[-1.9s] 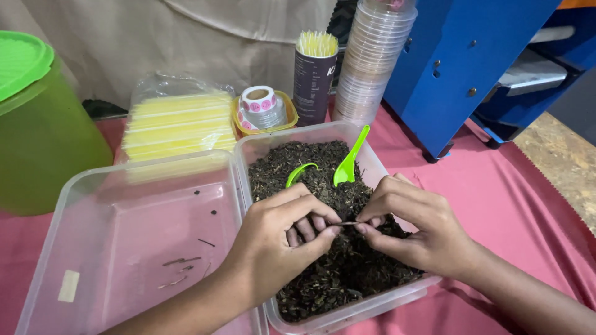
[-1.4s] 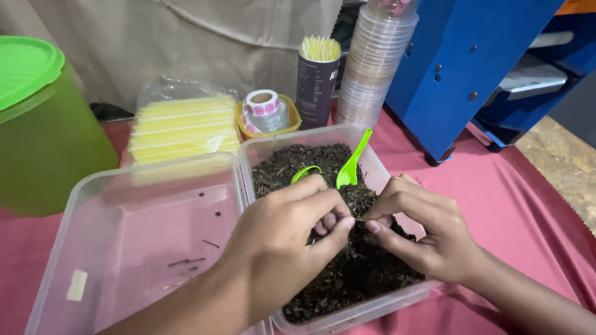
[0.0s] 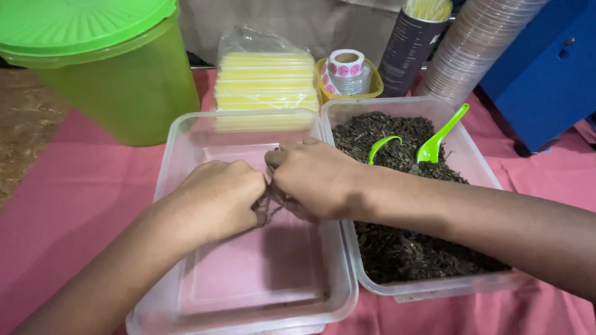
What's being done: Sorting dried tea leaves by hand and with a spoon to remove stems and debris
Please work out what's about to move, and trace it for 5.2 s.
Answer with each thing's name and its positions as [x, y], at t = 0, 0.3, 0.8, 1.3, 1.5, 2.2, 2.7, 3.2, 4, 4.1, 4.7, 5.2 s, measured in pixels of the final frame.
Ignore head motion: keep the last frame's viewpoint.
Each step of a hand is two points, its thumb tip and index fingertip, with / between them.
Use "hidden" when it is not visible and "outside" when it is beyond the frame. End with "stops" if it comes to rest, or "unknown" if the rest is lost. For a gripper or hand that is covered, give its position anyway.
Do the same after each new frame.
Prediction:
green plastic spoon: [438, 138] [438, 138] [438, 138] [438, 138] [438, 138] [438, 138] [446, 133] [433, 119] [439, 154] [438, 145] [455, 144] [436, 148]
left hand: [264, 215]/[252, 208] [266, 213]/[248, 210] [353, 211]/[335, 202] [441, 211]/[434, 198] [466, 196]/[469, 181] [448, 185]/[432, 172] [414, 165]/[419, 151] [396, 153]/[403, 144] [386, 148]/[394, 122] [386, 147]/[392, 123] [389, 147]/[400, 123] [388, 144]/[397, 125]
right hand: [285, 201]/[287, 194] [293, 192]/[289, 179] [438, 182]/[428, 175] [459, 209]/[467, 207] [459, 209]/[467, 208] [485, 152]/[466, 134] [461, 115]/[478, 116] [444, 118]/[456, 121] [445, 157]/[468, 161] [448, 144]/[471, 153] [450, 153]/[442, 149] [442, 152]/[433, 140]

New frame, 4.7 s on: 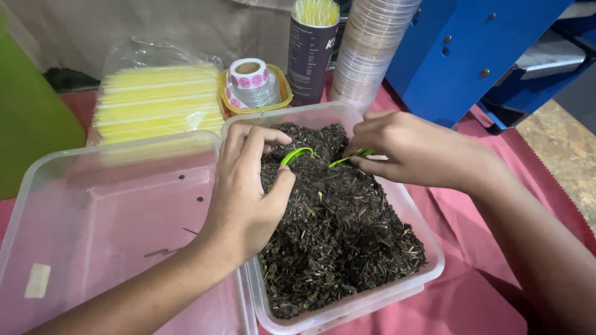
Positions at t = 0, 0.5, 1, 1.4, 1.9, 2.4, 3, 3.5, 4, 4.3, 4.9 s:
green plastic spoon: [352, 156] [335, 163] [349, 146] [354, 145] stops
thin brown tea stem: hidden hidden hidden hidden hidden [387, 199] [339, 202] [345, 200] stops
left hand: [282, 171]/[288, 144] [281, 168]/[285, 147] [283, 169]/[289, 155] [282, 169]/[289, 156] [283, 170]/[290, 157] [297, 177]/[299, 161] [339, 206]/[331, 201] [332, 202]/[327, 208] [336, 204]/[325, 208] [338, 209]/[331, 204] [340, 208]/[334, 207]
right hand: [349, 165]/[345, 160] [344, 164]/[335, 152] [357, 145]/[354, 113] [398, 194]/[397, 206] [403, 197]/[409, 211] [375, 219]/[399, 218] [346, 203]/[345, 201] [357, 201]/[353, 197] [355, 202]/[344, 202] [352, 208]/[346, 198] [350, 208]/[346, 206]

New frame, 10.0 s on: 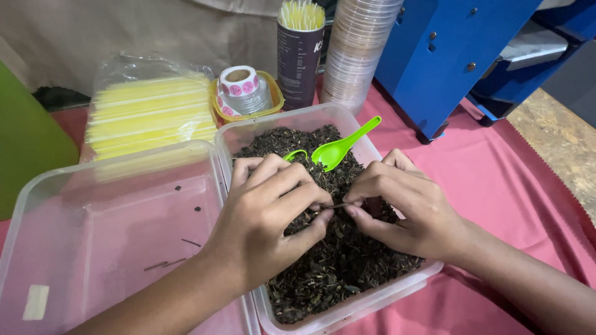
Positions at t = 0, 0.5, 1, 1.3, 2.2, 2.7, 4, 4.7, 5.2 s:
right hand: [344, 208]/[349, 203] [348, 220]/[343, 208] [345, 225]/[340, 212] [344, 224]/[341, 213] [343, 205]/[348, 202] [345, 211]/[342, 206] [343, 208]/[345, 205] [342, 208]/[348, 206] [344, 213]/[343, 206]

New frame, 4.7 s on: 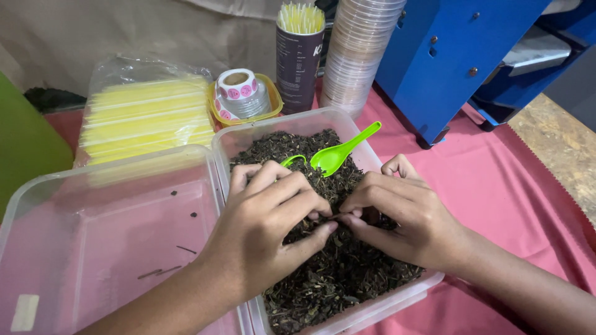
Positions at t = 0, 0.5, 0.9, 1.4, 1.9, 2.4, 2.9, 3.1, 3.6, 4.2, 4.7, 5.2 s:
thin brown tea stem: [334, 217] [338, 216] [336, 217] [334, 217] [335, 213] [335, 215] [337, 216] [335, 216] [334, 221] [338, 219] [340, 217] [191, 263]
left hand: [334, 223]/[322, 216] [327, 219]/[322, 218] [333, 221]/[322, 216] [329, 219]/[323, 217] [325, 218]/[326, 214] [335, 220]/[329, 214] [334, 222]/[332, 214] [335, 222]/[330, 213] [324, 221]/[323, 219] [327, 220]/[323, 218] [334, 224]/[329, 215] [185, 280]/[177, 271]
right hand: [341, 217]/[346, 215] [342, 222]/[342, 215] [342, 219]/[346, 216] [340, 219]/[341, 215] [340, 215]/[335, 208] [341, 216]/[334, 208] [342, 218]/[336, 209] [335, 222]/[342, 213] [337, 227]/[344, 223] [340, 227]/[348, 222] [349, 224]/[350, 219] [193, 259]/[212, 252]

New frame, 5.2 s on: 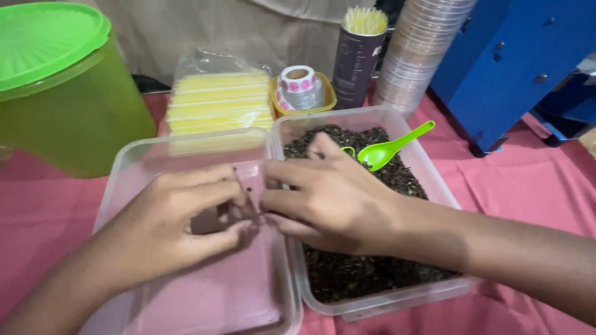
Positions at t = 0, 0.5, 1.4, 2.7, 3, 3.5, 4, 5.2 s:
green plastic spoon: [394, 146] [394, 146] [395, 155] [370, 154] [380, 153] [379, 164] [388, 176] [393, 170]
green plastic spoon: [347, 149] [347, 149] [347, 149] hidden [304, 136] [299, 138] stops
thin brown tea stem: [260, 215] [210, 217] hidden hidden hidden hidden hidden hidden
left hand: [255, 228]/[249, 219] [199, 240]/[197, 236] [301, 199]/[297, 183] [293, 161]/[289, 152] [313, 164]/[304, 157] [345, 203]/[354, 186] [335, 195]/[349, 181] [354, 199]/[358, 190]
right hand: [262, 211]/[277, 210] [231, 218]/[237, 217] [404, 165]/[399, 140] [406, 164]/[397, 163] [394, 156]/[410, 158] [391, 168]/[403, 168] [400, 175]/[418, 176] [399, 173]/[403, 159]

